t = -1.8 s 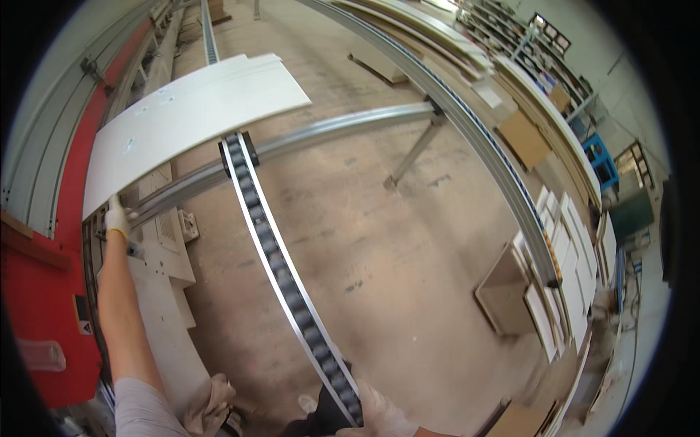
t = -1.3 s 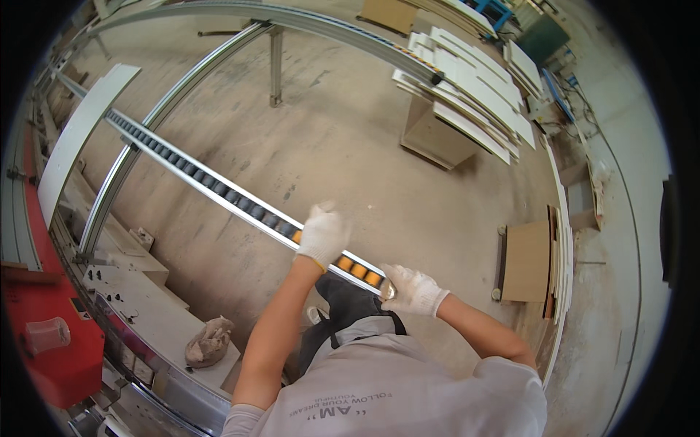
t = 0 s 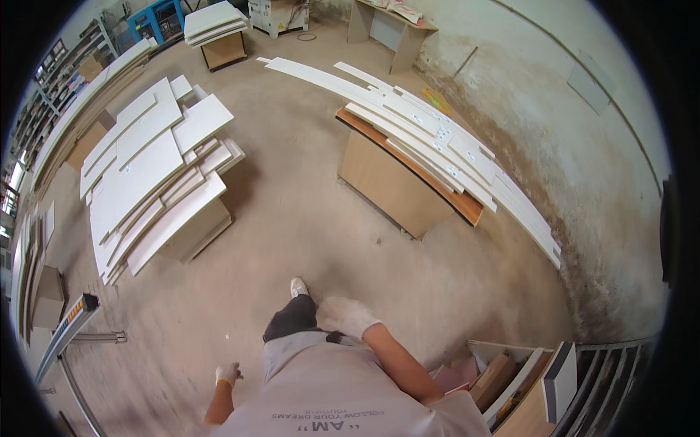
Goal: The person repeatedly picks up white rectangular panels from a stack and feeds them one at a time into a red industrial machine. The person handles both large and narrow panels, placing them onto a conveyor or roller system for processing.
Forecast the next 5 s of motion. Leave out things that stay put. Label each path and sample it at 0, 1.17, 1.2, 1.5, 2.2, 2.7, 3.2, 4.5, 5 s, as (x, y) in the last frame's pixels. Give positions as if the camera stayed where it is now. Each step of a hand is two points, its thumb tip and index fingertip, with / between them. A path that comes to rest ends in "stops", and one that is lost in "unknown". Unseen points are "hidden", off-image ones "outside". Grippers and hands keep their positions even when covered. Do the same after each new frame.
small white rectangular panel: hidden (420, 115) (422, 114) (416, 105) (311, 208) (277, 373) outside outside outside
small white rectangular panel: hidden (472, 131) (473, 130) (471, 144) (391, 108) (165, 301) outside outside outside
left hand: (240, 365)/(240, 366) (396, 139)/(401, 126) (397, 138)/(402, 126) (395, 136)/(387, 128) (319, 223)/(313, 250) (290, 350)/(313, 347) outside outside outside
right hand: (328, 320)/(332, 305) (460, 172)/(456, 155) (460, 172)/(456, 156) (451, 179)/(459, 188) (405, 143)/(411, 136) (200, 262)/(192, 262) outside outside outside

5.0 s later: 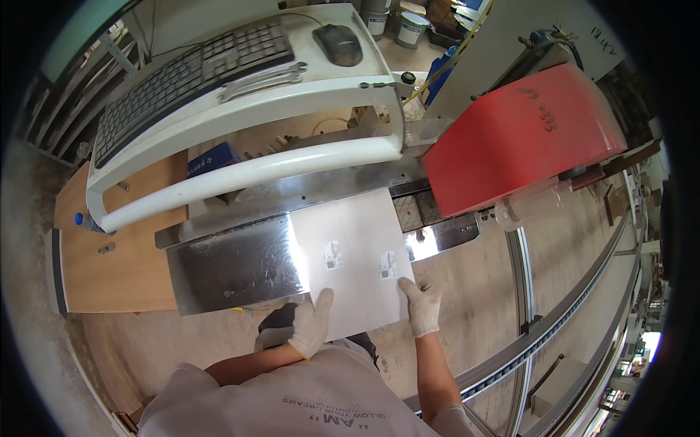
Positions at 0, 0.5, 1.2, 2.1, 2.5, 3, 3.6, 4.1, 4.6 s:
small white rectangular panel: (329, 268) (346, 260) (386, 252) (505, 233) (522, 220) (556, 213) hidden hidden hidden
small white rectangular panel: (380, 260) (393, 250) (426, 245) (512, 228) (545, 219) (570, 210) hidden hidden hidden
metal roller support rail: (514, 355) (514, 355) (514, 355) (514, 355) (514, 355) (482, 364) (441, 399) (419, 428) (419, 428)
left hand: (329, 293)/(323, 295) (336, 290)/(336, 294) (368, 280)/(362, 281) (482, 227)/(464, 243) (508, 206)/(489, 220) (486, 324)/(466, 321) (331, 424)/(332, 423) (361, 414)/(368, 409) outside
right hand: (403, 281)/(405, 285) (416, 277)/(416, 278) (443, 266)/(443, 268) (519, 224)/(517, 229) (557, 217)/(559, 223) (474, 386)/(484, 390) (278, 423)/(289, 434) (207, 429)/(205, 431) outside

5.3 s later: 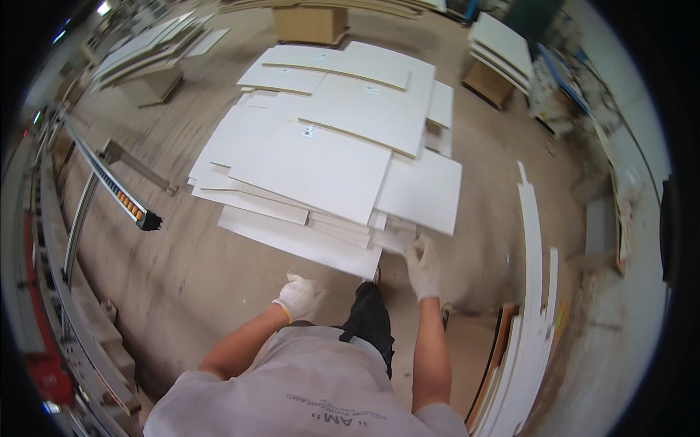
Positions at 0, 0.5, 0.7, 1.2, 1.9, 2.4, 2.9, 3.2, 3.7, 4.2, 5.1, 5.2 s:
large white rectangular panel: (370, 101) (369, 106) (374, 133) (369, 201) (448, 279) (404, 293) (130, 416) outside outside (99, 426) (67, 385) (65, 380)
left hand: (324, 293)/(310, 294) (363, 224)/(349, 229) (325, 176)/(315, 181) (307, 230)/(285, 230) (375, 303)/(361, 309) (352, 348)/(357, 326) outside outside outside outside (102, 395)/(111, 389) (99, 389)/(109, 386)
right hand: (407, 249)/(422, 240) (405, 151)/(416, 149) (412, 189)/(425, 183) (409, 287)/(412, 283) (492, 347)/(483, 353) (521, 296)/(514, 298) (273, 390)/(262, 371) (152, 381)/(164, 376) (89, 381)/(93, 369) (108, 393)/(103, 380) (86, 375)/(86, 364) (90, 378)/(90, 366)

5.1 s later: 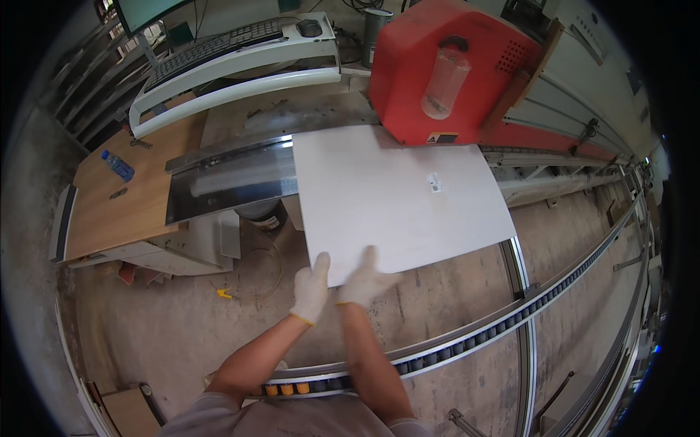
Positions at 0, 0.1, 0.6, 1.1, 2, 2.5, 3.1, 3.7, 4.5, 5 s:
large white rectangular panel: (399, 199) (413, 198) (467, 195) (486, 187) (486, 187) hidden hidden hidden hidden hidden
metal roller support rail: (465, 343) (465, 343) (465, 343) (465, 343) (350, 370) outside hidden hidden hidden hidden
left hand: (326, 254)/(328, 271) (342, 253)/(338, 266) (265, 317)/(260, 327) (186, 238)/(181, 243) (184, 229)/(186, 223) (212, 400)/(221, 393) outside outside outside outside
right hand: (385, 245)/(404, 253) (374, 248)/(394, 258) (451, 225)/(456, 235) (386, 235)/(394, 236) (235, 375)/(253, 380) (173, 428)/(180, 428) (157, 435)/(156, 430) outside/(127, 434) (107, 423)/(106, 430) (105, 424)/(106, 431)

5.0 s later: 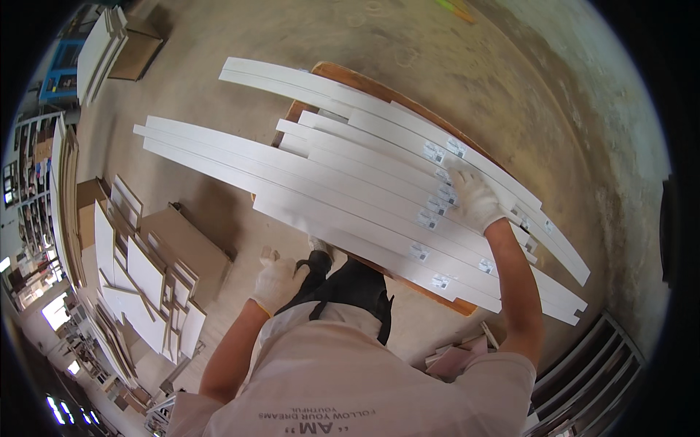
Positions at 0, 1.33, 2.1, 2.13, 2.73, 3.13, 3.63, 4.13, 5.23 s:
bunch of narrow white strips: (421, 164) (435, 170) (423, 147) (424, 147) (432, 147) (434, 146) (443, 141) (246, 153) (135, 283)
left hand: (305, 269)/(291, 271) (328, 137)/(327, 135) (319, 209)/(306, 213) (318, 217)/(306, 221) (316, 240)/(303, 242) (319, 246)/(304, 247) (322, 276)/(320, 271) (286, 302)/(281, 294) (148, 301)/(158, 300)
right hand: (452, 210)/(449, 170) (512, 230)/(532, 230) (439, 202)/(442, 165) (440, 201)/(442, 164) (454, 173)/(456, 136) (453, 170)/(451, 126) (464, 172)/(466, 119) (325, 203)/(313, 132) (137, 292)/(129, 272)

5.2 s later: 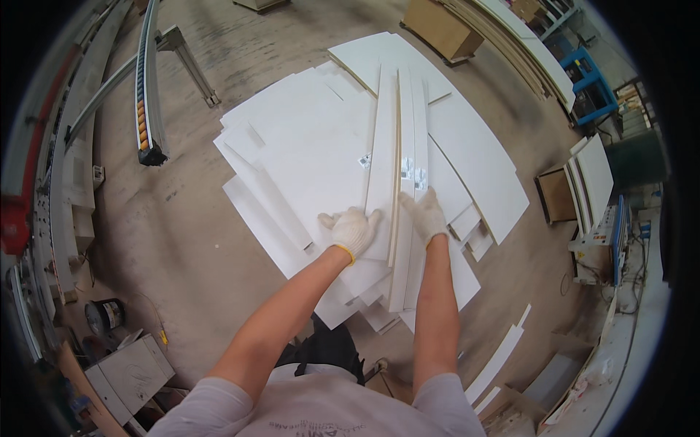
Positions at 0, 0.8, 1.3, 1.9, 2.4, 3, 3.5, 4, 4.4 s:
bunch of narrow white strips: (410, 186) (267, 231) (83, 285) (58, 287) (52, 285) (63, 280) (61, 284) (56, 282) (50, 284)
medium-width long white panel: (382, 158) (209, 197) (59, 286) (42, 281) (46, 270) (46, 266) (47, 265) (42, 268) (38, 277)
metal roller support rail: (51, 205) (51, 205) (51, 205) (51, 205) (51, 205) (51, 205) (51, 205) (38, 222) (30, 234)
left hand: (379, 216)/(367, 220) (229, 265)/(236, 256) (74, 302)/(86, 301) (54, 295)/(57, 300) (51, 279)/(51, 274) (50, 279)/(49, 272) (47, 261)/(50, 271) (43, 265)/(45, 268) (51, 291)/(60, 296)
right hand: (402, 193)/(432, 186) (255, 253)/(279, 221) (77, 289)/(81, 277) (52, 295)/(61, 286) (46, 288)/(52, 286) (51, 298)/(60, 303) (73, 295)/(83, 289) (67, 306)/(78, 294) (48, 277)/(42, 264)

